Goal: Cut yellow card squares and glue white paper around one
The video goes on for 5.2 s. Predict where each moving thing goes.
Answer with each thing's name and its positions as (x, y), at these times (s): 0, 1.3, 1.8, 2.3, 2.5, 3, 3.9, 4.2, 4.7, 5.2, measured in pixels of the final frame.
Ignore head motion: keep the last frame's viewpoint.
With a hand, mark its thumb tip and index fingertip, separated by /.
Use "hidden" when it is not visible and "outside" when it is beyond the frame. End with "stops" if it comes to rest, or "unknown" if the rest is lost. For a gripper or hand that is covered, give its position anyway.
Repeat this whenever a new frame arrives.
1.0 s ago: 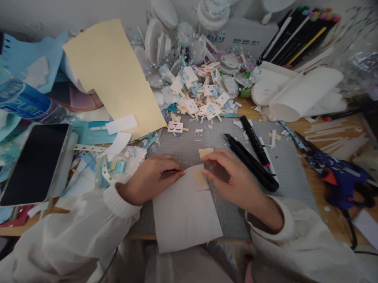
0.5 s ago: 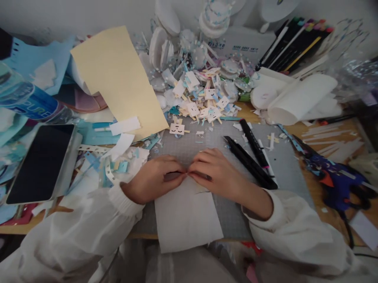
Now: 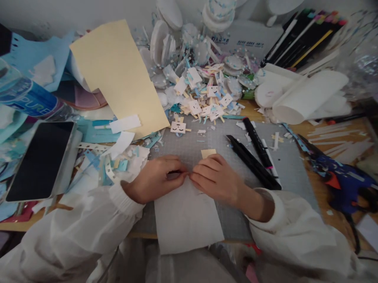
large white paper sheet: (188, 217) (191, 216) (189, 218) (188, 218) (191, 217) (189, 217) (183, 222) (183, 225) (183, 227) (178, 222)
left hand: (184, 173)/(186, 178) (192, 183)/(189, 181) (191, 185)/(189, 191) (194, 186)/(188, 192) (190, 187)/(191, 191) (190, 190)/(192, 194) (192, 186)/(187, 189) (189, 188)/(192, 188) (191, 191)/(192, 190) (195, 186)/(185, 189)
right hand: (191, 176)/(191, 179) (196, 179)/(198, 186) (194, 185)/(197, 188) (200, 191)/(194, 193) (197, 185)/(196, 185) (193, 193)/(194, 186) (195, 186)/(198, 189) (194, 188)/(194, 183) (198, 192)/(201, 196) (198, 190)/(199, 194)

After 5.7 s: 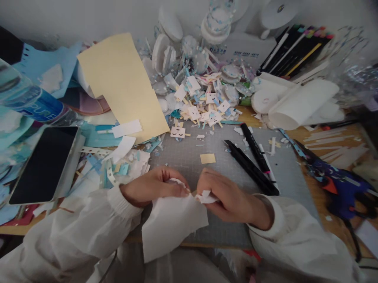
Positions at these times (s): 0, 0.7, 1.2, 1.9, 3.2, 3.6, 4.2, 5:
large white paper sheet: (172, 221) (165, 172) (136, 142) stops
small white paper piece: (206, 197) (246, 171) (190, 223) (162, 219) (188, 208) stops
small yellow card square: hidden (198, 211) (198, 211) (198, 211) (177, 249) (167, 246) (170, 229) (162, 226)
blue hot glue gun: (339, 182) (339, 182) (339, 182) (339, 182) (339, 182) (344, 184) outside (296, 253)
left hand: (192, 194)/(188, 194) (151, 165)/(152, 156) (151, 201)/(142, 169) (154, 217)/(161, 203) (169, 271)/(176, 243) (158, 267)/(171, 233) (162, 242)/(178, 209) (151, 250)/(166, 203)
right hand: (202, 198)/(202, 203) (234, 168)/(236, 161) (176, 221)/(189, 216) (205, 228)/(202, 203) (330, 226)/(327, 210) (330, 194)/(340, 205) (324, 219)/(309, 207) (240, 248)/(255, 240)

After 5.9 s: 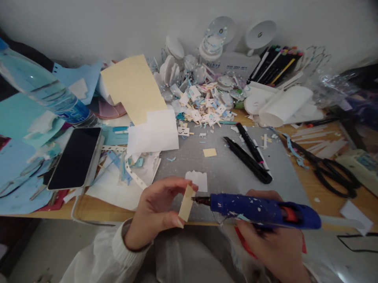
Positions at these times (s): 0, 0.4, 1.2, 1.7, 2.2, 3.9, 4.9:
small yellow card square: (187, 204) (188, 203) (188, 201) (188, 204) (188, 201) (202, 182) (201, 182)
blue hot glue gun: (263, 211) (265, 213) (276, 241) (280, 233) (277, 247) (337, 191) (337, 191)
left hand: (183, 225)/(188, 182) (185, 226)/(189, 183) (185, 223)/(187, 181) (183, 226)/(188, 183) (184, 221)/(188, 181) (212, 189)/(205, 174) (184, 202)/(190, 188)
right hand: (241, 208)/(243, 205) (243, 208)/(247, 205) (246, 223)/(252, 227) (252, 212)/(256, 222) (248, 228)/(256, 239) (261, 215)/(272, 215) (203, 185)/(204, 176)

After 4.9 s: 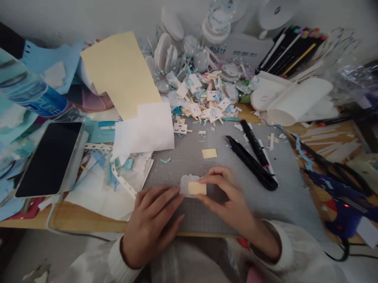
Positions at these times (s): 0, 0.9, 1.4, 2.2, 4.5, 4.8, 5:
small white paper piece: (190, 185) (192, 185) (191, 184) (193, 183) (195, 187) (194, 196) (195, 195)
small yellow card square: (197, 188) (194, 184) (194, 184) (194, 186) (197, 191) (196, 198) (194, 197)
blue hot glue gun: (346, 201) (346, 201) (346, 201) (346, 201) hidden outside (280, 200)
left hand: (177, 212)/(185, 197) (180, 208)/(187, 194) (176, 208)/(186, 194) (175, 207)/(186, 195) (195, 228)/(204, 198) (192, 232)/(200, 205) (194, 229)/(194, 199)
right hand: (200, 193)/(201, 184) (200, 189)/(199, 181) (193, 209)/(190, 189) (190, 209)/(188, 188) unknown

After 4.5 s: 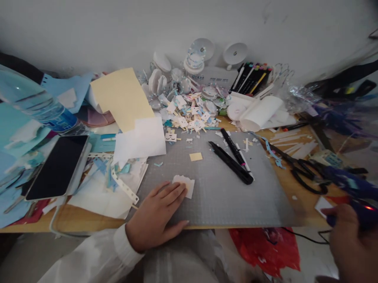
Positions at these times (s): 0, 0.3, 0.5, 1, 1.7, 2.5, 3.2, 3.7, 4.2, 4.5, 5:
small white paper piece: (185, 186) (184, 193) (185, 193) (184, 194) (183, 194) (184, 193) (182, 193) (182, 194) (182, 194) (184, 191) (182, 208)
small yellow card square: (185, 187) (185, 194) (184, 193) (183, 193) (183, 194) (183, 194) (182, 193) (183, 194) (182, 193) (182, 190) (182, 205)
blue hot glue gun: hidden (321, 192) (246, 185) (214, 183) (211, 185) (223, 195) (325, 186) (306, 188) stops
left hand: (185, 219)/(191, 192) (183, 223)/(189, 199) (184, 221)/(184, 195) (183, 218)/(183, 195) (182, 216)/(182, 196) (181, 215)/(182, 195) (173, 212)/(178, 194) (174, 193)/(175, 186) (172, 185)/(174, 188) (172, 183)/(174, 188) (179, 188)/(177, 189)

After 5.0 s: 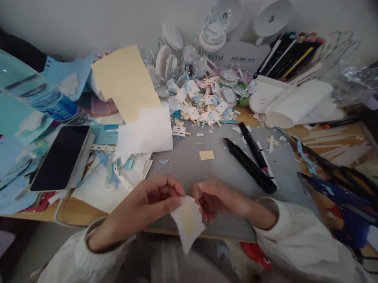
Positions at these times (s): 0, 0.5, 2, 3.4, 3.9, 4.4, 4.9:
small white paper piece: (188, 222) (193, 216) (203, 202) (194, 196) (186, 196) (194, 199) (193, 201)
small yellow card square: (188, 219) (193, 211) (201, 200) (194, 196) (188, 196) (195, 199) (194, 201)
left hand: (185, 198)/(183, 197) (184, 189)/(185, 188) (200, 198)/(202, 198) (192, 189)/(196, 197) (190, 184)/(189, 195) (187, 196)/(189, 200) (187, 194)/(189, 198)
right hand: (198, 181)/(198, 208) (197, 196)/(201, 205) (210, 186)/(208, 202) (199, 195)/(212, 208) (194, 205)/(202, 204) (198, 190)/(199, 195) (196, 186)/(199, 192)

